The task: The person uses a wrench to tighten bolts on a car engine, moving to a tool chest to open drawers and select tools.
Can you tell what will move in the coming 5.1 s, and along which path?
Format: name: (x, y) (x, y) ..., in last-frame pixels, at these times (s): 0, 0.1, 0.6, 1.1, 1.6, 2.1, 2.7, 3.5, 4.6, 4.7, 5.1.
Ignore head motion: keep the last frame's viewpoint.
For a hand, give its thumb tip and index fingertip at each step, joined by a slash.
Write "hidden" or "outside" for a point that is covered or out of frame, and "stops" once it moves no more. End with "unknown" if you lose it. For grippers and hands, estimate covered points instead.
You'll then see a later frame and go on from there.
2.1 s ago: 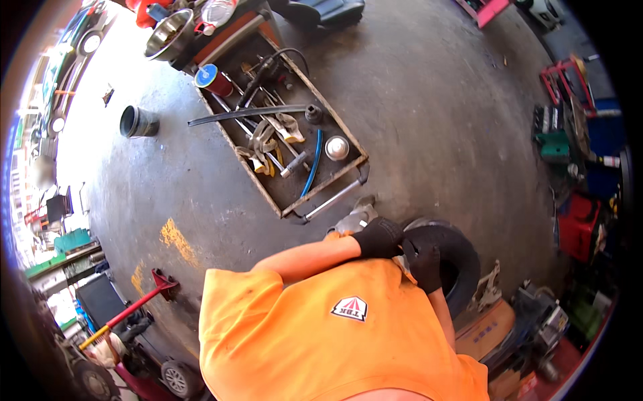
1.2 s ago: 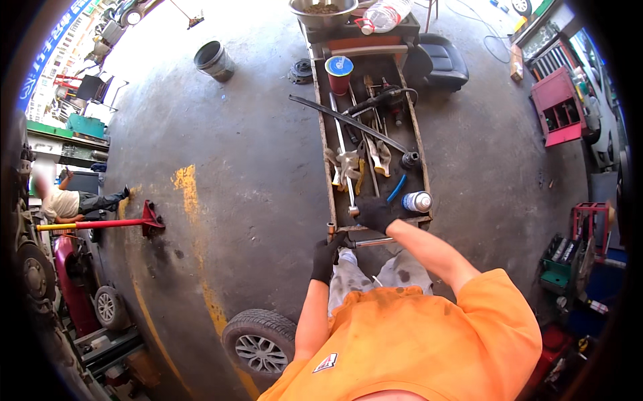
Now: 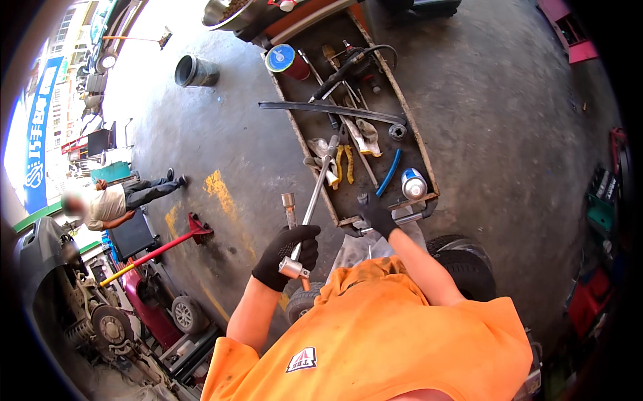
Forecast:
long chrome ratchet wrench: (318, 190) (308, 205) (187, 266) (132, 242) (109, 219) (95, 199) (101, 201) (115, 245) (132, 294) stops
socket extension bar: (294, 236) (290, 243) (224, 266) (153, 254) (126, 241) (109, 214) (119, 227) (126, 260) hidden hidden hidden
left hand: (311, 230)/(305, 241) (308, 246)/(303, 256) (222, 275)/(232, 271) (153, 250)/(154, 258) (126, 238)/(128, 244) (111, 215)/(110, 219) (118, 230)/(119, 230) (127, 262)/(127, 261) (145, 305)/(145, 304) (148, 306)/(147, 306) (144, 302)/(144, 302)
right hand: (357, 205)/(365, 195) (356, 189)/(364, 179) (272, 244)/(268, 236) (157, 232)/(165, 233) (132, 214)/(137, 212) (119, 201)/(123, 201) (119, 199)/(122, 195) (128, 229)/(128, 227) (136, 281)/(136, 279) (135, 283)/(135, 281) (131, 283)/(130, 282)

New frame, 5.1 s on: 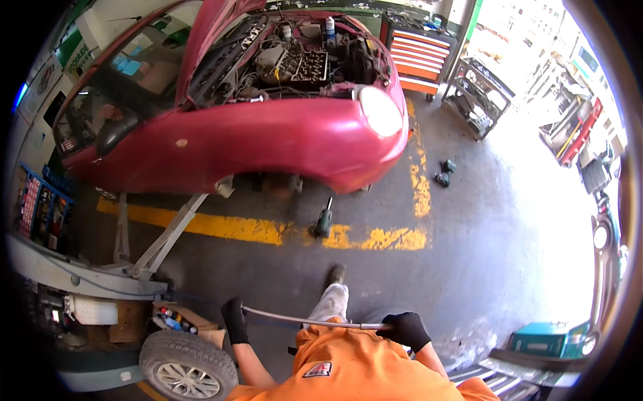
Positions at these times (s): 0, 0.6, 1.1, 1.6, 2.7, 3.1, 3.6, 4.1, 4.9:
long chrome ratchet wrench: (321, 323) (372, 72) (342, 52) (330, 62) (335, 67) (336, 66) (334, 61) (301, 53) (350, 62)
left hand: (234, 295)/(235, 297) (318, 34)/(322, 44) (294, 38)/(298, 44) (291, 53)/(294, 58) (286, 59)/(288, 63) (284, 60)/(285, 63) (281, 65)/(283, 66) (283, 58)/(287, 61) (305, 55)/(309, 60)
right hand: (379, 331)/(387, 327) (431, 115)/(435, 110) (391, 68)/(390, 64) (379, 76)/(375, 72) (379, 75)/(379, 71) (381, 72)/(382, 69) (378, 61)/(378, 58) (317, 40)/(316, 39) (397, 71)/(401, 68)

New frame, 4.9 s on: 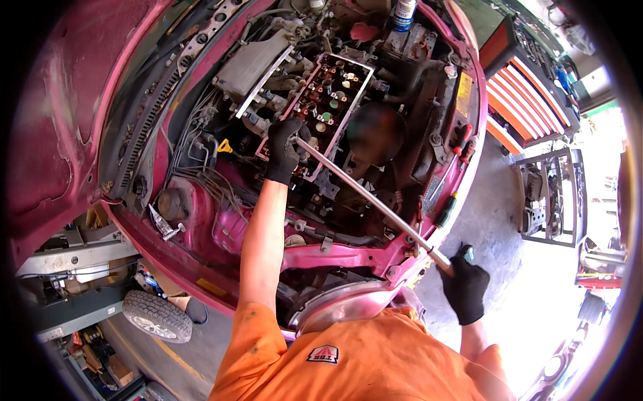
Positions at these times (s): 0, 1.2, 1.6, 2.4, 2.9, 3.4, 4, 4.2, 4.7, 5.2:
long chrome ratchet wrench: (374, 200) (390, 130) (333, 87) (381, 115) (358, 221) (390, 167) (327, 85) (353, 96) (329, 315) (306, 388)
left hand: (294, 119)/(301, 134) (283, 145)/(289, 147) (275, 145)/(286, 147) (277, 129)/(286, 140) (296, 132)/(300, 144) (293, 131)/(298, 137) (287, 138)/(294, 145) (279, 143)/(288, 145) (225, 377)/(230, 369) outside
right hand: (446, 267)/(455, 272) (456, 112)/(460, 110) (377, 39)/(372, 35) (465, 104)/(461, 98) (419, 303)/(420, 284) (480, 180)/(478, 173) (368, 24)/(359, 16) (430, 47)/(417, 33) (421, 256)/(420, 256) (305, 350)/(308, 348)

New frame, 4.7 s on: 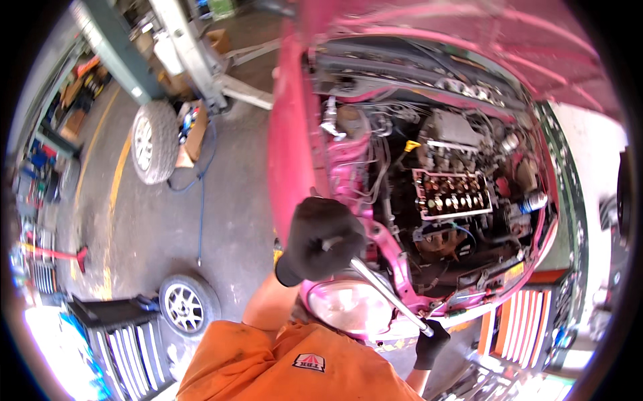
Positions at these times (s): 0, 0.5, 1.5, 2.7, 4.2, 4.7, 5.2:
long chrome ratchet wrench: (384, 291) (236, 328) (296, 385) (487, 258) (498, 219) (498, 220) (493, 217)
left hand: (346, 243)/(351, 242) (181, 336)/(184, 335) (227, 393)/(239, 393) (514, 170)/(506, 182) (501, 151)/(500, 153) (499, 151)/(498, 155) (500, 155)/(498, 159)
right hand: (425, 322)/(425, 322) (304, 300)/(311, 302) (357, 355)/(362, 354) (447, 343)/(460, 335) (495, 272)/(502, 264) (495, 275)/(505, 263) (485, 271)/(495, 267)

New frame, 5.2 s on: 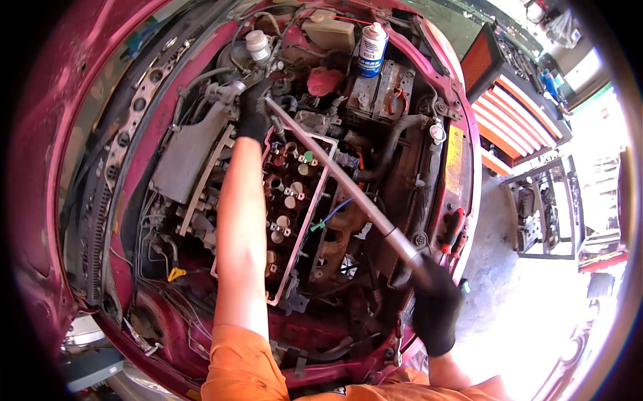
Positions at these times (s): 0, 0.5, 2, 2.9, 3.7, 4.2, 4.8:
long chrome ratchet wrench: (347, 183) (377, 156) (284, 222) (286, 209) (426, 150) (403, 192) (413, 137)
socket extension bar: hidden hidden (280, 126) (286, 127) (319, 133) (323, 135) (326, 138)
left hand: (271, 79)/(275, 85) (283, 77)/(288, 87) (261, 80)/(263, 98) (276, 86)/(268, 101) (297, 80)/(299, 96) (320, 96)/(319, 109) (310, 99)/(314, 103)
right hand: (415, 283)/(425, 259) (454, 225)/(460, 223) (317, 350)/(304, 328) (303, 330)/(290, 340) (504, 210)/(512, 206) (468, 265)/(471, 263) (497, 136)/(498, 138)

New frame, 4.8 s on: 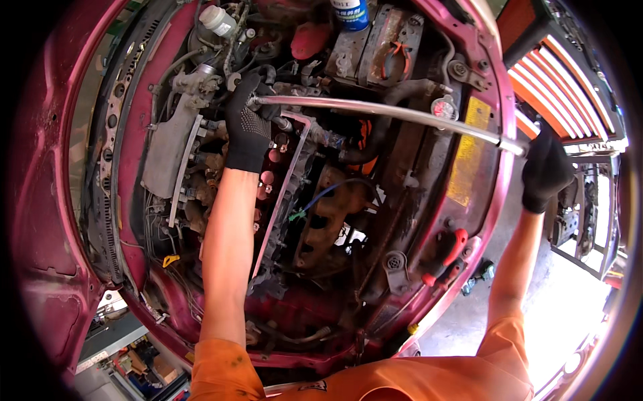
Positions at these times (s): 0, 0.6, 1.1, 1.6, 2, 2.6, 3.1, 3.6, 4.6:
long chrome ratchet wrench: (397, 112) (406, 109) (372, 161) (388, 83) (391, 69) (279, 239) (277, 247) (268, 71) (364, 35)
left hand: (251, 80)/(260, 82) (245, 66)/(257, 78) (250, 75)/(259, 87) (253, 75)/(269, 83) (244, 69)/(260, 77) (269, 74)/(280, 90) (268, 77)/(277, 83) (236, 66)/(246, 59) (198, 73)/(202, 69)
right hand: (536, 115)/(537, 116) (537, 163)/(538, 164) (496, 254)/(504, 240) (537, 96)/(538, 85) (541, 77)/(537, 64) (295, 358)/(291, 349) (282, 349)/(283, 341) (488, 47)/(493, 49) (483, 40)/(477, 26)

